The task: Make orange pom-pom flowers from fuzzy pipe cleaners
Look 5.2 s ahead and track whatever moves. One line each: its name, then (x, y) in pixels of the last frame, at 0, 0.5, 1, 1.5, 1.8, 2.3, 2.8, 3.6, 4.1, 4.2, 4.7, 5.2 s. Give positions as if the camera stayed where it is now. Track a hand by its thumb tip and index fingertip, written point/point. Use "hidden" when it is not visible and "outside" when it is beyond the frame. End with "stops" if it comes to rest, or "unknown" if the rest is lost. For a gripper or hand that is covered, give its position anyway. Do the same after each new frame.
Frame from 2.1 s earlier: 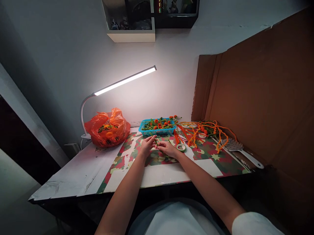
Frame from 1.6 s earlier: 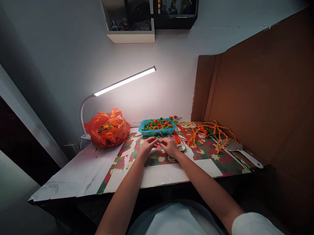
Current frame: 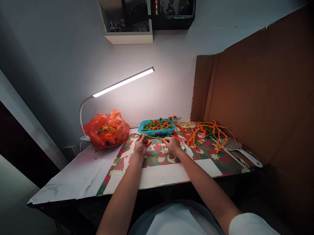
green pipe cleaner: (154, 137) (151, 139) (150, 142) (149, 144) (149, 144) (149, 143) (150, 138) (155, 139) (152, 144) (151, 144) (142, 131) (158, 146)
left hand: (145, 133)/(143, 135) (134, 133)/(136, 135) (126, 138)/(128, 142) (123, 140)/(126, 140) (123, 140)/(126, 140) (123, 141)/(125, 140) (126, 138)/(130, 135) (150, 135)/(149, 133) (147, 134)/(148, 134) (147, 134)/(147, 134) (149, 134)/(145, 135) (153, 143)/(148, 140)
right hand: (162, 139)/(162, 144) (163, 140)/(165, 145) (163, 141)/(165, 145) (162, 143)/(163, 148) (161, 142)/(164, 148) (161, 143)/(164, 148) (164, 138)/(164, 143) (160, 144)/(161, 148) (160, 149)/(161, 153) (160, 150)/(161, 154) (168, 135)/(169, 135) (172, 130)/(172, 132)

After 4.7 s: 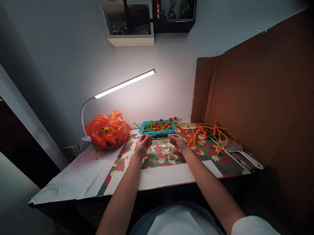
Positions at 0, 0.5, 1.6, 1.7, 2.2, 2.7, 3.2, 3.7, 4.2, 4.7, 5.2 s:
green pipe cleaner: (143, 132) (158, 147) (164, 161) (164, 161) (164, 161) (163, 162) (165, 162) (165, 164) (164, 165) (162, 161) (163, 165)
orange pipe cleaner: hidden (149, 144) (143, 138) (143, 138) (145, 138) (146, 138) (147, 138) (149, 139) stops
left hand: (149, 135)/(146, 136) (153, 144)/(148, 141) (146, 136)/(145, 137) (146, 137)/(145, 137) (149, 137)/(148, 137) (151, 137)/(149, 136) (152, 138)/(150, 136) (154, 139)/(153, 137) (156, 140)/(154, 138) (151, 135)/(154, 138) (149, 135)/(151, 140)
right hand: (169, 136)/(169, 136) (172, 131)/(172, 133) (163, 140)/(164, 142) (164, 139)/(165, 142) (163, 139)/(165, 142) (163, 140)/(165, 143) (162, 140)/(164, 143) (161, 142)/(162, 145) (160, 143)/(162, 145) (161, 142)/(162, 144) (159, 145)/(161, 147)

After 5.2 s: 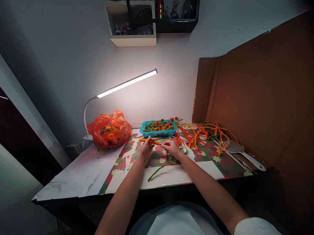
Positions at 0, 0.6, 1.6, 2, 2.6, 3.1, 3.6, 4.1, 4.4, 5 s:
green pipe cleaner: (164, 164) (158, 171) (157, 168) (155, 174) (152, 173) (152, 173) (152, 173) (152, 173) stops
left hand: (151, 134)/(153, 140) (149, 137)/(147, 144) (152, 138)/(152, 140) (146, 137)/(145, 142) (142, 135)/(146, 140) (146, 134)/(149, 141) (146, 135)/(149, 141) (147, 135)/(149, 140) (150, 135)/(150, 140) (145, 136)/(148, 140)
right hand: (160, 145)/(162, 147) (154, 149)/(157, 152) (159, 145)/(160, 148) (155, 150)/(156, 152) (154, 150)/(155, 153) (154, 150)/(155, 154) (153, 151)/(156, 156) stops

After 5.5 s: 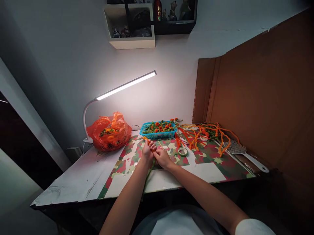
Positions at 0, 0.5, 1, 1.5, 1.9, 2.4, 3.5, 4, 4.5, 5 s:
green pipe cleaner: (150, 171) (148, 172) (151, 174) (141, 168) (141, 158) (166, 133) (166, 138) (163, 138) (163, 140) (164, 141)
orange pipe cleaner: (149, 144) (148, 143) (148, 143) (146, 142) (147, 143) (154, 142) (161, 156) (160, 154) stops
left hand: (146, 137)/(149, 142) (145, 137)/(148, 142) (145, 138)/(147, 142) (143, 137)/(147, 142) (145, 137)/(148, 142) (157, 143)/(156, 138) (164, 143)/(162, 148) (159, 140)/(158, 143) (162, 142)/(161, 143) (163, 145)/(161, 145)
right hand: (153, 154)/(156, 159) (152, 155)/(155, 159) (154, 155)/(157, 158) (153, 155)/(156, 158) (152, 159)/(150, 154) (164, 141)/(163, 142) (168, 137)/(168, 140) (171, 134)/(169, 139) (171, 134)/(168, 141) (169, 141)/(165, 142)

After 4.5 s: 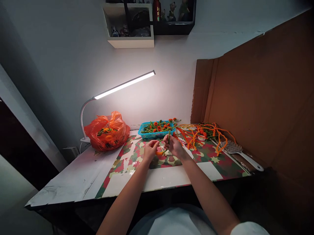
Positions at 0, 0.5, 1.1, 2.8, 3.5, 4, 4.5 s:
left hand: (160, 141)/(159, 142) (162, 144)/(160, 144) (163, 145)/(161, 144) (161, 148)/(165, 147) (162, 146)/(160, 144) (160, 144)/(160, 144) (160, 144)/(160, 144)
right hand: (170, 133)/(166, 141) (167, 141)/(164, 142) (169, 142)/(165, 144) (167, 141)/(163, 142) (169, 141)/(166, 143) stops

